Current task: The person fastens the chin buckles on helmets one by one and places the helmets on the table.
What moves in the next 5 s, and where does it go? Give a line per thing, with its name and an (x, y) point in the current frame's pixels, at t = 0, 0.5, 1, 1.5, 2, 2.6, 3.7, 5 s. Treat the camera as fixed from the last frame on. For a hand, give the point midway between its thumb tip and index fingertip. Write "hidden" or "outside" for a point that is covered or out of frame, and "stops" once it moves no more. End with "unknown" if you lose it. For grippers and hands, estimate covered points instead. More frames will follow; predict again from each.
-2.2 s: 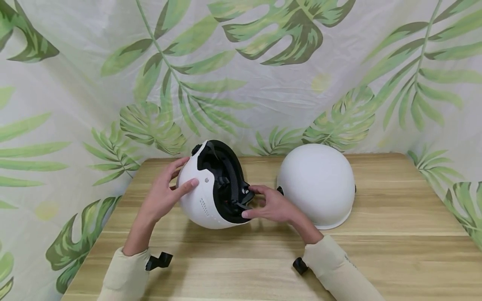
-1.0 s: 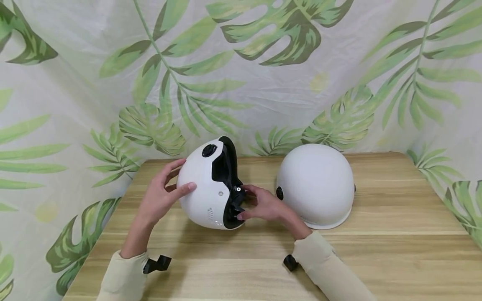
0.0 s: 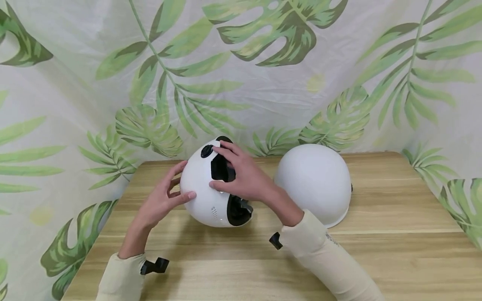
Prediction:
left hand: (184, 176) (187, 175) (182, 172) (186, 171) (186, 174) (189, 173) (240, 165) (277, 170)
right hand: (204, 166) (214, 167) (219, 168) (232, 165) (243, 166) (238, 175) (284, 152) (325, 159)

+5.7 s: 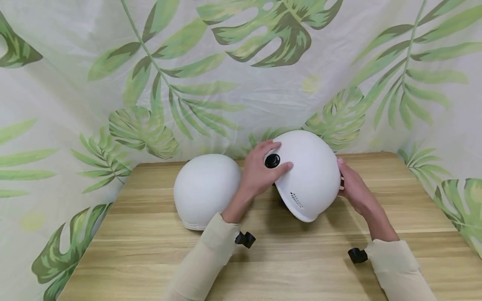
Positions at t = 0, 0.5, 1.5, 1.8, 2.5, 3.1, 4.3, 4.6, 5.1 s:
white helmet with brim: (305, 174) (306, 172) (309, 171) (311, 172) (317, 172) stops
left hand: (276, 154) (286, 150) (283, 150) (270, 162) (266, 171) (268, 172) (257, 167) stops
right hand: (322, 159) (326, 154) (327, 151) (332, 151) (344, 152) (338, 158) (294, 173) (276, 189) (274, 194)

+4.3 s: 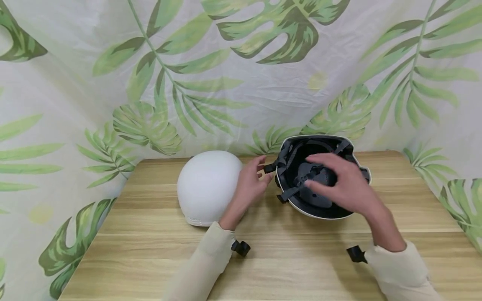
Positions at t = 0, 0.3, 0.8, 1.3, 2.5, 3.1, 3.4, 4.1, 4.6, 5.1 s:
left hand: (260, 164) (263, 164) (262, 162) (262, 149) (289, 159) (287, 162) (290, 163) (290, 163) (291, 164) (285, 163)
right hand: (298, 171) (280, 187) (277, 192) (285, 180) (308, 165) (306, 160) (306, 159) (301, 161) (299, 162) (309, 164)

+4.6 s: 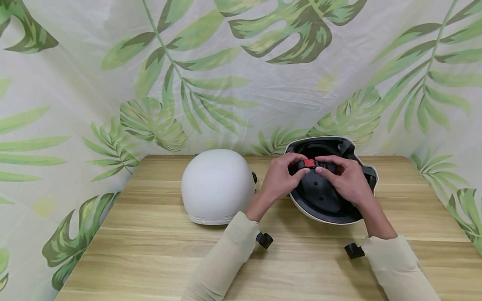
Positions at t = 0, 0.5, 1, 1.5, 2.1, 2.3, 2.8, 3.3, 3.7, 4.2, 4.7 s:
white helmet with brim: (331, 180) (331, 178) (329, 179) (332, 179) (317, 176) (310, 174) (301, 173) stops
left hand: (298, 165) (291, 164) (282, 163) (286, 174) (283, 165) (283, 159) (287, 154) (275, 158) (274, 158) (270, 159) (268, 158)
right hand: (306, 164) (316, 167) (353, 169) (353, 175) (334, 177) (324, 180) (310, 187) (313, 189) (316, 182) (299, 153) (291, 157)

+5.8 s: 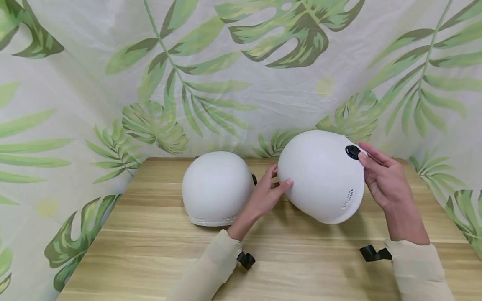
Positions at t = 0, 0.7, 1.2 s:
white helmet with brim: (322, 176) (313, 184) (310, 190)
left hand: (276, 170) (276, 170) (284, 177)
right hand: (348, 150) (336, 175) (333, 183)

